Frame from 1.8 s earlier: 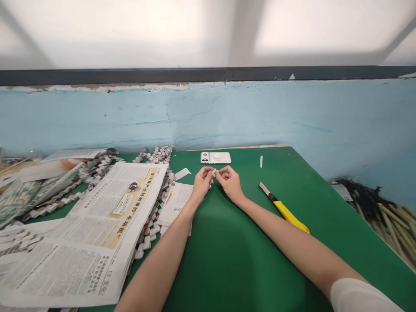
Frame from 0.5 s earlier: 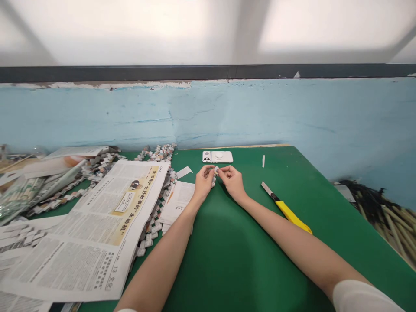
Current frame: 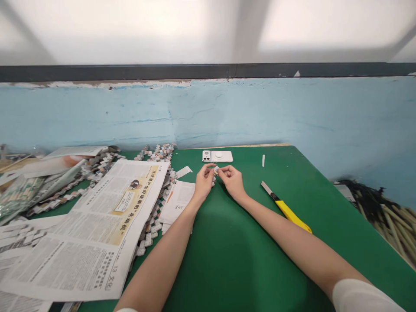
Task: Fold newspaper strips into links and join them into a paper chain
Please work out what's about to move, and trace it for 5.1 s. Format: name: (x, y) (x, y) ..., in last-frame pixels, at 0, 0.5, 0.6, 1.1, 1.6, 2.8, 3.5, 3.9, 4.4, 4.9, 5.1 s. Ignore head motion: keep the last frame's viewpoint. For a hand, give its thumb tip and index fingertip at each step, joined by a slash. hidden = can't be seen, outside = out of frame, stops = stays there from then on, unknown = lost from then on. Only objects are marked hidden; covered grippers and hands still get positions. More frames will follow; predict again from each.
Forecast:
right hand: (218, 170)/(221, 173) (217, 171)/(218, 173) (217, 170)/(218, 171) (217, 170)/(219, 172) (216, 171)/(218, 173) (215, 171)/(218, 174) (216, 171)/(217, 179) (218, 170)/(217, 177) (217, 171)/(218, 167) stops

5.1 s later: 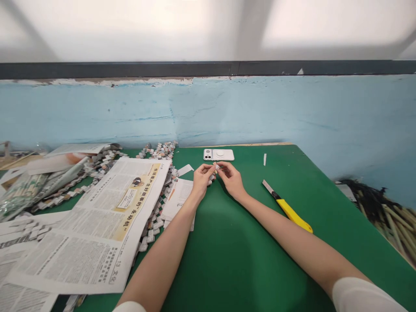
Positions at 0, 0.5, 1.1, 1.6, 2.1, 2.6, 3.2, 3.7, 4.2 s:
left hand: (217, 166)/(213, 168) (219, 167)/(214, 167) (224, 171)/(219, 172) (225, 171)/(220, 171) (217, 166)/(213, 168) (217, 166)/(213, 168) (222, 169)/(216, 170) (224, 171)/(219, 171) (224, 170)/(223, 168)
right hand: (218, 169)/(217, 164) (219, 169)/(220, 166) (222, 166)/(221, 172) (223, 166)/(223, 173) (220, 169)/(221, 163) (219, 169)/(218, 166) (219, 166)/(218, 171) (222, 166)/(222, 174) (227, 164)/(225, 171)

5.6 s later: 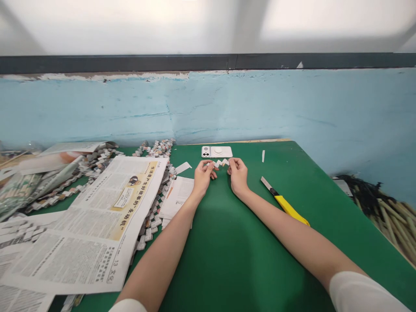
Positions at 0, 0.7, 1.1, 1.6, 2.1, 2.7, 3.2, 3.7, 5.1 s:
left hand: (215, 162)/(212, 163) (215, 162)/(211, 165) (219, 164)/(214, 167) (218, 164)/(216, 168) (225, 170)/(218, 164) (222, 169)/(216, 165) (221, 169)/(215, 165) (218, 166)/(214, 161) unknown
right hand: (230, 159)/(229, 162) (231, 158)/(230, 162) (232, 157)/(232, 163) (233, 157)/(232, 163) (232, 157)/(232, 162) (232, 157)/(231, 163) (232, 158)/(231, 163) (231, 158)/(230, 163) (211, 172)/(207, 171)

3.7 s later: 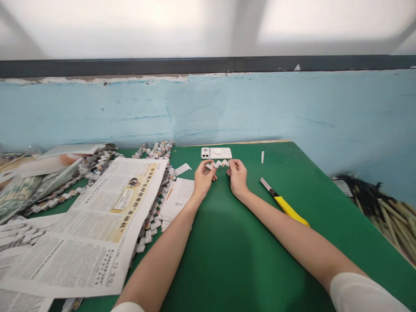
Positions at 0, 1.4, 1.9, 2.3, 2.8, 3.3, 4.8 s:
short zigzag paper chain: (218, 164) hidden (228, 173) (221, 173) (212, 173) hidden (196, 172)
small cut newspaper piece: (177, 196) (177, 196) (178, 202) (183, 180) (230, 159) (220, 162) (226, 168)
right hand: (230, 159)/(230, 164) (211, 173)/(207, 173) (186, 186)/(194, 176) (194, 165)/(198, 165) (240, 153)/(242, 157) (228, 158)/(228, 159) (232, 157)/(227, 157)

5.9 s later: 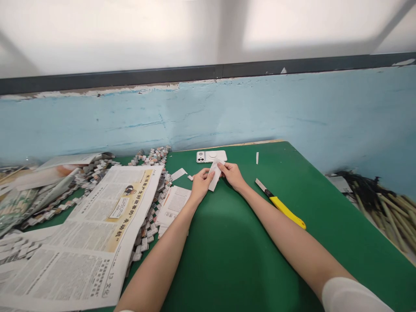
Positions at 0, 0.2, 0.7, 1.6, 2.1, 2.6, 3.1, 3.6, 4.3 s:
left hand: (216, 171)/(215, 173) (217, 172)/(215, 172) (213, 169)/(216, 173) (215, 171)/(216, 175) (218, 173)/(217, 177) (211, 169)/(211, 175) (213, 169)/(208, 169) (209, 170)/(206, 169) (219, 173)/(219, 174)
right hand: (218, 163)/(220, 174) (218, 163)/(220, 174) (218, 163)/(220, 174) (226, 157)/(225, 167) (218, 166)/(218, 165) (227, 159)/(226, 160) (227, 157)/(226, 161) (224, 162)/(224, 161) (224, 161)/(219, 161)

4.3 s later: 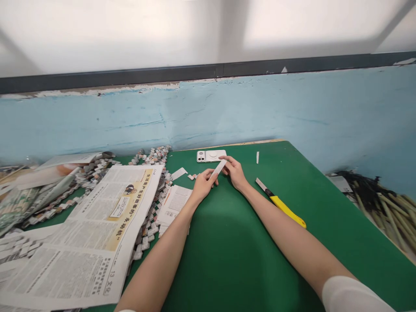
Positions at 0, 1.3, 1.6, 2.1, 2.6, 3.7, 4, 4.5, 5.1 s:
small cut newspaper piece: (218, 170) (216, 169) (222, 166) (224, 166) (224, 168) (218, 171) (216, 180) (215, 174) (215, 172)
left hand: (219, 173)/(219, 173) (217, 170)/(216, 180) (217, 171)/(216, 181) (217, 171)/(216, 182) (217, 172)/(216, 183) (214, 173)/(214, 173) (220, 172)/(219, 175) (219, 172)/(219, 177) (218, 171)/(218, 179)
right hand: (224, 160)/(220, 161) (220, 162)/(224, 173) (228, 156)/(229, 167) (219, 163)/(219, 169) (233, 155)/(227, 160) (227, 163)/(225, 163) (223, 168)/(221, 170) (219, 164)/(214, 166) (216, 166)/(214, 172)

